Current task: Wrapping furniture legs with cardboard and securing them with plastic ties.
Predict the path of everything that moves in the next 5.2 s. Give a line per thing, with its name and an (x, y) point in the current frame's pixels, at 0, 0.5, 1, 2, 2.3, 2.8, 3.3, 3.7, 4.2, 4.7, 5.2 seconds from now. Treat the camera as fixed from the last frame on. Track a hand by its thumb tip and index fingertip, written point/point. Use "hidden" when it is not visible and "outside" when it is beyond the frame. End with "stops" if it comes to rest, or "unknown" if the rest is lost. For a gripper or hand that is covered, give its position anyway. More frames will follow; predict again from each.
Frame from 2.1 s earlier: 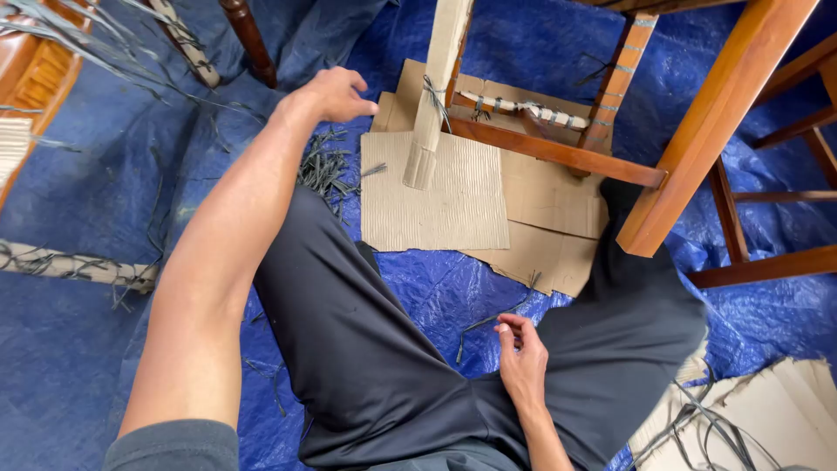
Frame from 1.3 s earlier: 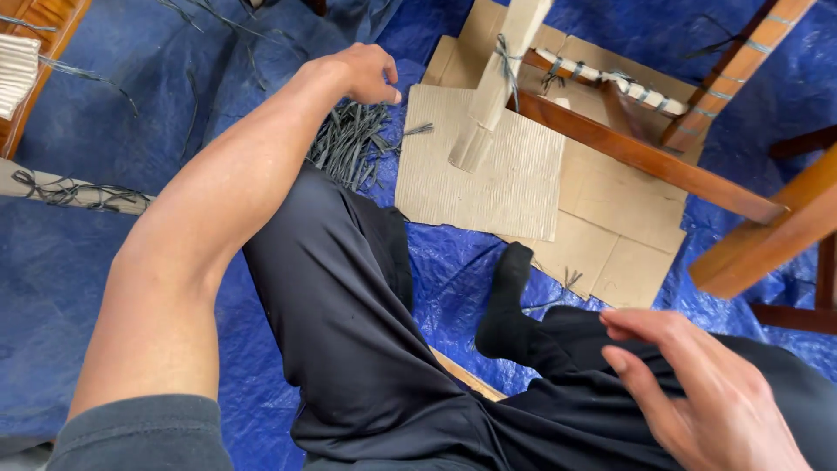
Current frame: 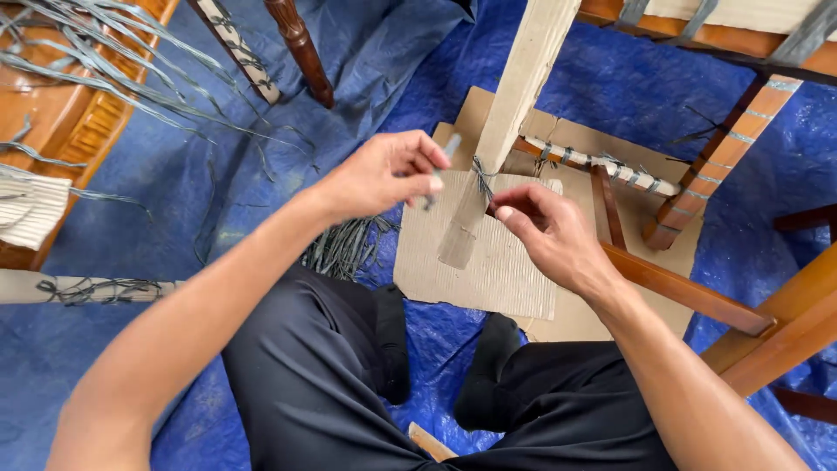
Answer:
grey plastic tie: (439, 167) (554, 111) (498, 251) (490, 199) (460, 176) (459, 205) (463, 199) (470, 196) stops
left hand: (439, 186)/(447, 163) (470, 90)/(461, 65) (445, 186)/(449, 175) (441, 169)/(445, 179) (426, 181)/(426, 201) (428, 225)/(428, 230) (457, 227)/(450, 232) (481, 201)/(480, 218) (456, 212)/(460, 191) (446, 200)/(450, 198) (446, 195)/(442, 189)
right hand: (503, 212)/(494, 198) (595, 153)/(564, 174) (522, 277)/(529, 286) (506, 231)/(510, 247) (506, 227)/(510, 232) (463, 212)/(467, 216) (465, 202)/(458, 193) (465, 199)/(461, 205) (465, 191)/(460, 194) (466, 190)/(460, 192) (471, 191)/(467, 199)

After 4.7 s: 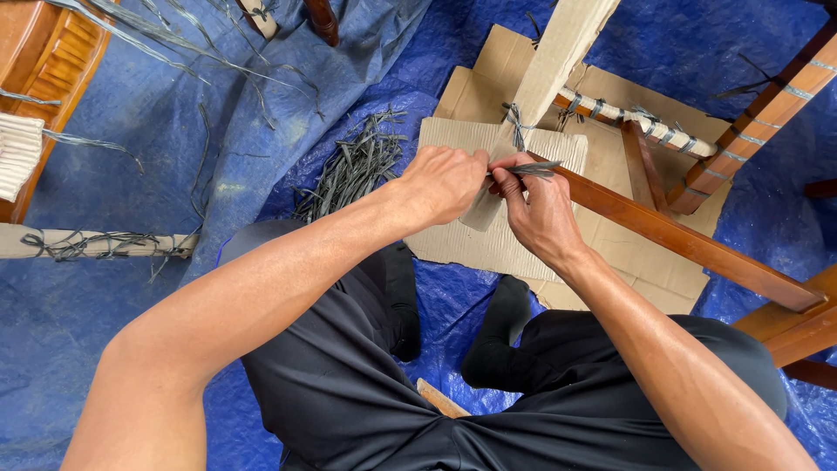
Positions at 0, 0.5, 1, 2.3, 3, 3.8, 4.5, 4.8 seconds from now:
grey plastic tie: (510, 170) (505, 173) (498, 179) (491, 164) (471, 160) (484, 172) (481, 171) (481, 160)
left hand: (467, 177)/(472, 175) (471, 174)/(466, 165) (486, 168)/(475, 174) (454, 121)/(461, 129) (488, 173)/(482, 179) (484, 165)/(487, 160) (486, 154)/(487, 161) (483, 151)/(486, 155)
right hand: (494, 168)/(486, 170) (499, 169)/(493, 178) (499, 183)/(496, 175) (515, 186)/(518, 190) (482, 150)/(480, 152) (491, 174)/(486, 166) (492, 156)/(494, 163) (487, 159)/(493, 163)

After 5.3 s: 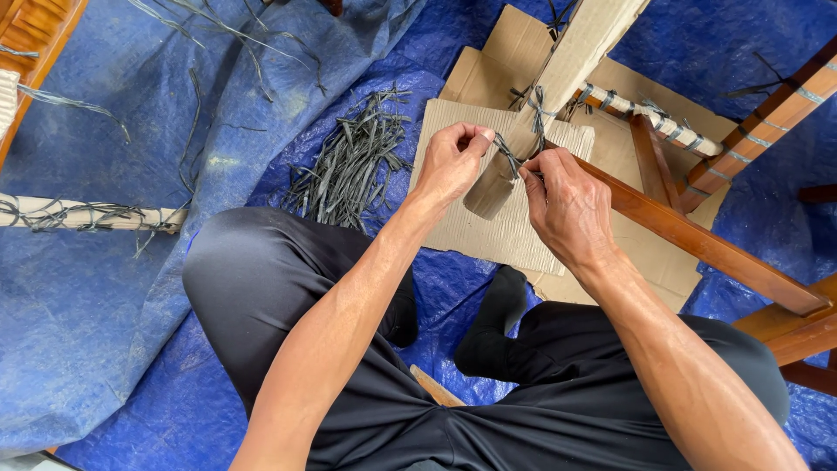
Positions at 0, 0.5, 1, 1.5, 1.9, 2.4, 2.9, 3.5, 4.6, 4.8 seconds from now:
grey plastic tie: hidden hidden hidden hidden hidden hidden hidden (330, 183) (474, 225) (557, 208)
left hand: (490, 136)/(492, 141) (486, 120)/(490, 106) (511, 126)/(520, 100) (519, 125)/(532, 90) (515, 139)/(529, 92) (427, 150)/(426, 125) (384, 197)/(366, 188) (358, 181)/(339, 174) (431, 121)/(414, 111) (440, 137)/(434, 121)
right hand: (522, 167)/(529, 174) (552, 150)/(555, 143) (575, 130)/(574, 98) (567, 130)/(556, 119) (553, 148)/(546, 107) (571, 137)/(569, 127) (561, 146)/(564, 144) (563, 143)/(564, 139) (526, 257)/(526, 277) (578, 227)/(586, 240)

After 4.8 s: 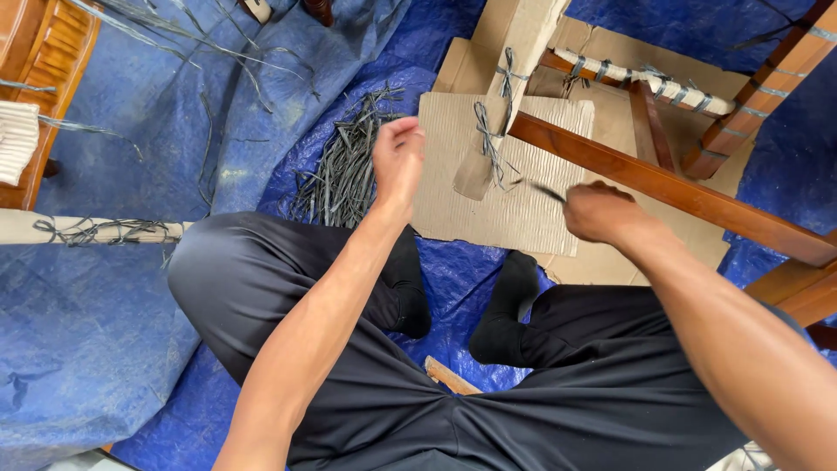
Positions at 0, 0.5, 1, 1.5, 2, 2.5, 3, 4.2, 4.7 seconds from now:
grey plastic tie: (549, 194) (504, 165) (495, 165) (485, 188) (465, 170) (462, 163) (462, 172) (456, 161) (467, 162)
left hand: (421, 136)/(414, 121) (455, 157)/(475, 127) (458, 155)/(453, 155) (475, 183)/(452, 167) (464, 171)/(454, 172) (458, 180)/(455, 184) (467, 171)/(461, 181) (454, 152)/(455, 160) (454, 135)/(458, 145)
right hand: (571, 210)/(582, 223) (510, 173)/(501, 176) (504, 184)/(505, 195) (508, 222)/(503, 226) (475, 176)/(487, 180) (465, 171)/(472, 180) (472, 182)/(467, 178) (463, 172)/(471, 177) (478, 181)/(484, 188)

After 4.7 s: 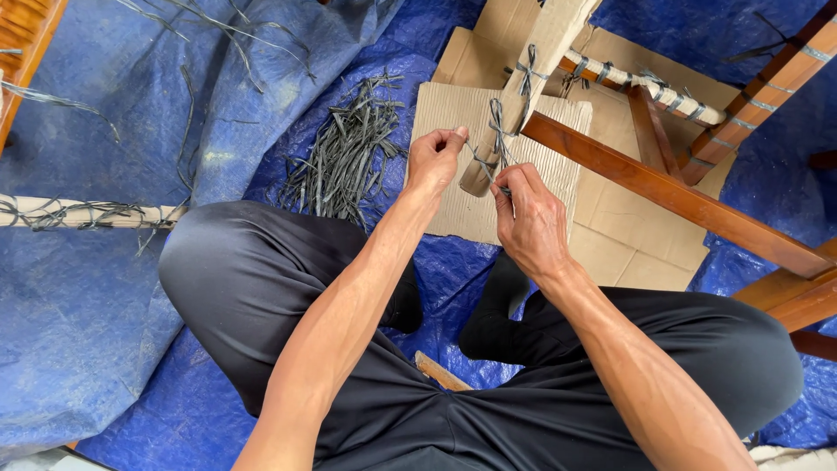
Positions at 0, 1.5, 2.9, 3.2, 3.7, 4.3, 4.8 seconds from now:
left hand: (462, 131)/(465, 141) (462, 156)/(468, 165) (478, 165)/(479, 164) (474, 157)/(479, 159) (449, 145)/(450, 145) (385, 198)/(369, 182) (373, 208)/(343, 200)
right hand: (491, 183)/(497, 190) (480, 157)/(482, 167) (490, 168)/(487, 173) (483, 170)/(488, 174) (491, 173)/(504, 164) (506, 173)/(506, 178) (498, 174)/(499, 180)

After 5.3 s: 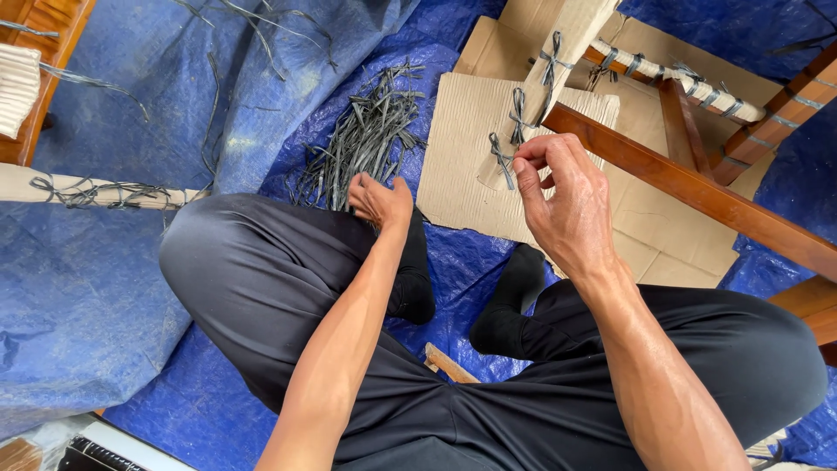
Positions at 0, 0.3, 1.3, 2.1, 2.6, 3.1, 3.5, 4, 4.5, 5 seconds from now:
grey plastic tie: (358, 191) (421, 107) (548, 171) (652, 26) (598, 23) (610, 10) (578, 16) (585, 11) (566, 18) outside
thin grey plastic tie: hidden hidden (506, 247) (466, 210) stops
left hand: (397, 182)/(368, 176) (428, 159)/(410, 121) (460, 206)/(478, 201) outside outside outside outside outside (563, 23)/outside (548, 19)/(557, 9)
right hand: (516, 156)/(518, 161) (524, 156)/(523, 156) (576, 157)/(572, 176) (655, 1)/outside (608, 3)/(597, 6) (629, 28)/(627, 44) (584, 15)/(599, 37) (594, 16)/(599, 37) (572, 16)/(576, 34) outside

